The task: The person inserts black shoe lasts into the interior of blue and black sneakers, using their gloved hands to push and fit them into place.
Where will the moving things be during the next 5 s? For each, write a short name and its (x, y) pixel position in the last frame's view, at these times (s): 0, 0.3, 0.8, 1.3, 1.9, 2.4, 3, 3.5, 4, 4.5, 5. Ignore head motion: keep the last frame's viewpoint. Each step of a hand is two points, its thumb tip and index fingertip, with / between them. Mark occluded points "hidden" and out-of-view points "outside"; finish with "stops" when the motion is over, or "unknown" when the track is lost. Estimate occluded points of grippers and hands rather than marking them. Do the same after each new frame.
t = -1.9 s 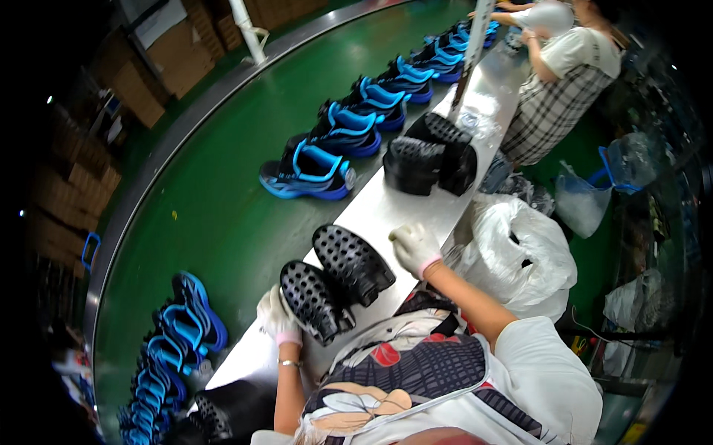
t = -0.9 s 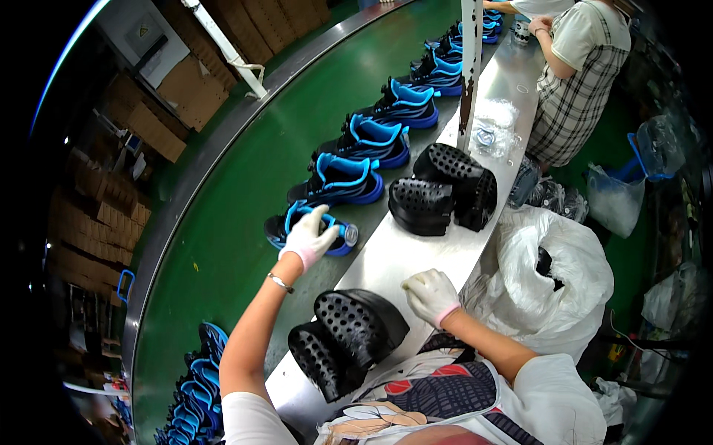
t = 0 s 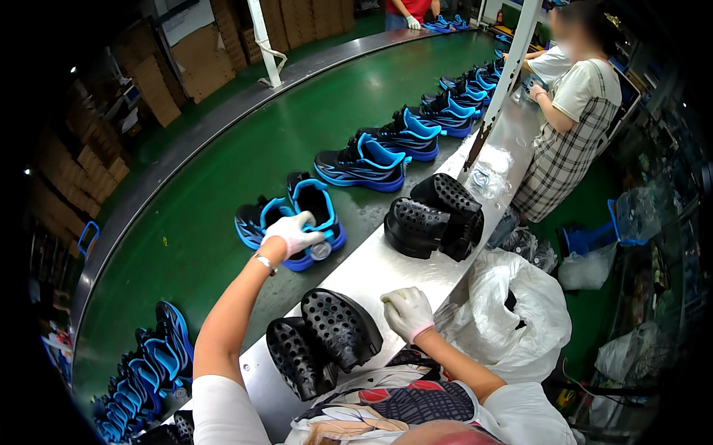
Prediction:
black and blue sneaker with round tag: (260, 224) (260, 224) (260, 224) (229, 279) (240, 280) (243, 276) (247, 281) (247, 281) (247, 281) (247, 281) (230, 283)
black and blue sneaker: (315, 215) (281, 231) (275, 243) (267, 246) stops
black perforated shoe last: (295, 355) (295, 355) (295, 355) (295, 355) (295, 355) (295, 355) (295, 355) (293, 347) (249, 333) (251, 308) (254, 280)
left hand: (325, 237)/(311, 226) (278, 266)/(269, 255) (297, 261)/(277, 268) (255, 296)/(239, 285) (267, 300)/(255, 289) (275, 285)/(264, 279) (257, 299)/(251, 288) (259, 308)/(260, 297) (218, 313)/(241, 291) (218, 291)/(230, 283) (272, 306)/(265, 298)
right hand: (390, 304)/(386, 301) (391, 301)/(388, 299) (392, 300)/(389, 299) (393, 295)/(390, 293) (296, 375)/(280, 363) (274, 429)/(260, 422) (337, 365)/(318, 336) (337, 366)/(317, 338) (282, 353)/(266, 315) (266, 321)/(277, 292) (256, 274)/(274, 251)

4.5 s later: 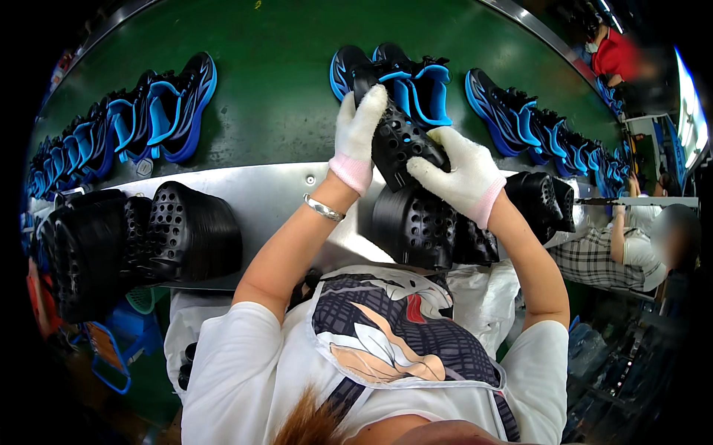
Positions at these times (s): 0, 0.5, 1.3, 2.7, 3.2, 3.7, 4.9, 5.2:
black and blue sneaker with round tag: (359, 78) (359, 88) (353, 89) (343, 89) (339, 85) (313, 93) stops
black and blue sneaker: (419, 87) (419, 87) (419, 87) (419, 87) (419, 87) (419, 87) (419, 87) (373, 79)
black perforated shoe last: (397, 136) (395, 109) hidden hidden hidden hidden hidden hidden
black perforated shoe last: (476, 236) (476, 236) (476, 236) (476, 236) (476, 236) (503, 221) (410, 113) (405, 103)
left hand: (377, 86)/(387, 90) (389, 148)/(387, 135) (398, 151)/(385, 147) (372, 133)/(355, 131) (375, 133)/(373, 106) (400, 156)/(400, 133) (415, 131)/(398, 120) (401, 138)/(394, 116)
right hand: (411, 164)/(430, 145) (412, 108)/(434, 105) (361, 110)/(382, 112) (485, 157)/(481, 150) (482, 263)/(501, 223) (497, 260)/(517, 218) (430, 141)/(458, 148) (422, 105)/(449, 111)

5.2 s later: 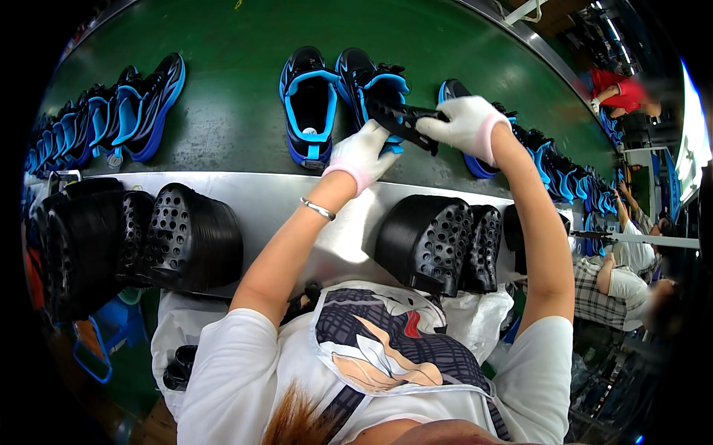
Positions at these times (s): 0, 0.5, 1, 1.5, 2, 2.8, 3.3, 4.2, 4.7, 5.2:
black and blue sneaker with round tag: (309, 107) (309, 107) (309, 107) (309, 107) (309, 107) (284, 77) (292, 75) stops
black and blue sneaker: (371, 91) (363, 89) (359, 89) (366, 92) (349, 99) (337, 81) stops
black and blue sneaker with round tag: (466, 117) (466, 117) (466, 117) (466, 117) (466, 117) (466, 117) (466, 117) (466, 117) (448, 123) (445, 122)
black perforated shoe last: (442, 245) (442, 245) (442, 245) (442, 245) (442, 245) (459, 244) (481, 243) (524, 191) (508, 179) (467, 138)
left hand: (395, 155)/(389, 131) (389, 157)/(377, 151) (384, 154)/(370, 151) (388, 144)/(369, 139) (365, 146)/(342, 127) (345, 116)/(327, 91) (413, 135)/(390, 101) (538, 183)/(523, 156) (462, 170)/(455, 155) (450, 171)/(444, 163)
right hand: (421, 126)/(447, 132) (370, 107)/(377, 111) (354, 97)/(363, 96) (375, 113)/(380, 101) (492, 252)/(497, 228) (444, 289)/(468, 253) (468, 289)/(498, 249) (507, 231)/(522, 211) (508, 206)/(518, 198) (476, 142)/(490, 147)

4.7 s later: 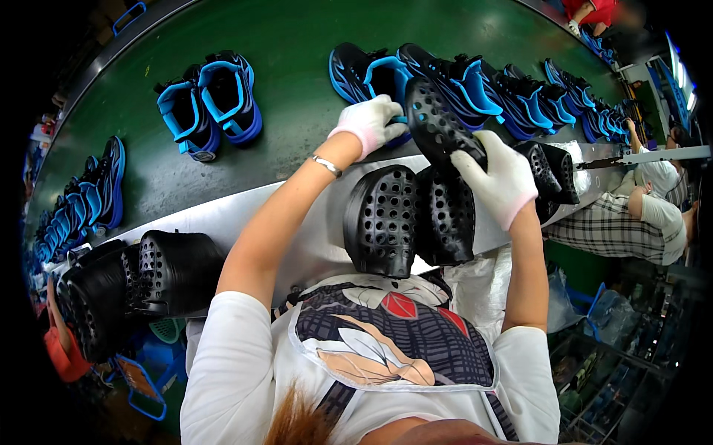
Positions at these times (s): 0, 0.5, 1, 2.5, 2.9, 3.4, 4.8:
black and blue sneaker with round tag: (371, 87) (363, 87) (358, 86) (312, 96) stops
black perforated shoe last: (440, 125) (389, 95) hidden hidden hidden hidden hidden
black perforated shoe last: (451, 217) (451, 217) (451, 217) (451, 217) (487, 217) (529, 210) (513, 148)
left hand: (405, 130)/(396, 117) (390, 137)/(384, 130) (389, 151)/(379, 140) (335, 131)/(315, 120) (320, 138)/(311, 103) (374, 128)/(372, 100) (464, 119)/(456, 112)
right hand: (455, 156)/(473, 142) (399, 95)/(426, 95) (380, 104)/(380, 101) (498, 250)/(504, 207) (476, 257)/(488, 213) (494, 255)/(516, 203) (500, 188)/(511, 184)

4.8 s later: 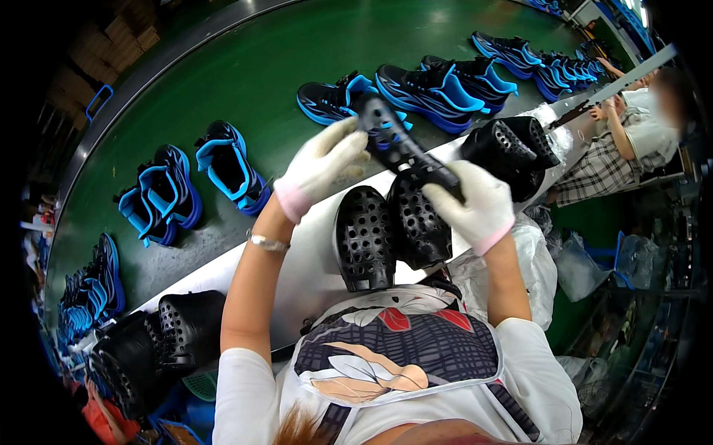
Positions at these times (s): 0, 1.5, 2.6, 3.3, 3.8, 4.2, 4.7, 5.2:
black and blue sneaker: (338, 102) (324, 117) (316, 132) (305, 153) (271, 153) (274, 145) stops
left hand: (361, 134)/(365, 126) (367, 171)/(357, 168) (357, 169)/(342, 173) (333, 159)/(317, 166) (263, 163)/(251, 154) (287, 191)/(274, 168) (233, 201)/(232, 195) (263, 187)/(257, 168)
right hand: (424, 190)/(441, 179) (346, 135)/(349, 130) (348, 124)/(356, 127) (447, 202)/(444, 192) (438, 199)/(438, 197) stops

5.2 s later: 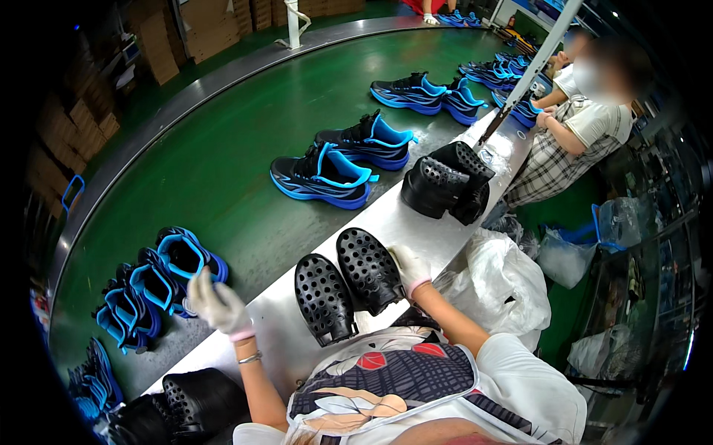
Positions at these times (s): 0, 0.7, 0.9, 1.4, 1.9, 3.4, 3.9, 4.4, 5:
left hand: (216, 285)/(205, 269) (268, 287)/(263, 277) (270, 286)/(266, 278) (272, 285)/(270, 279) stops

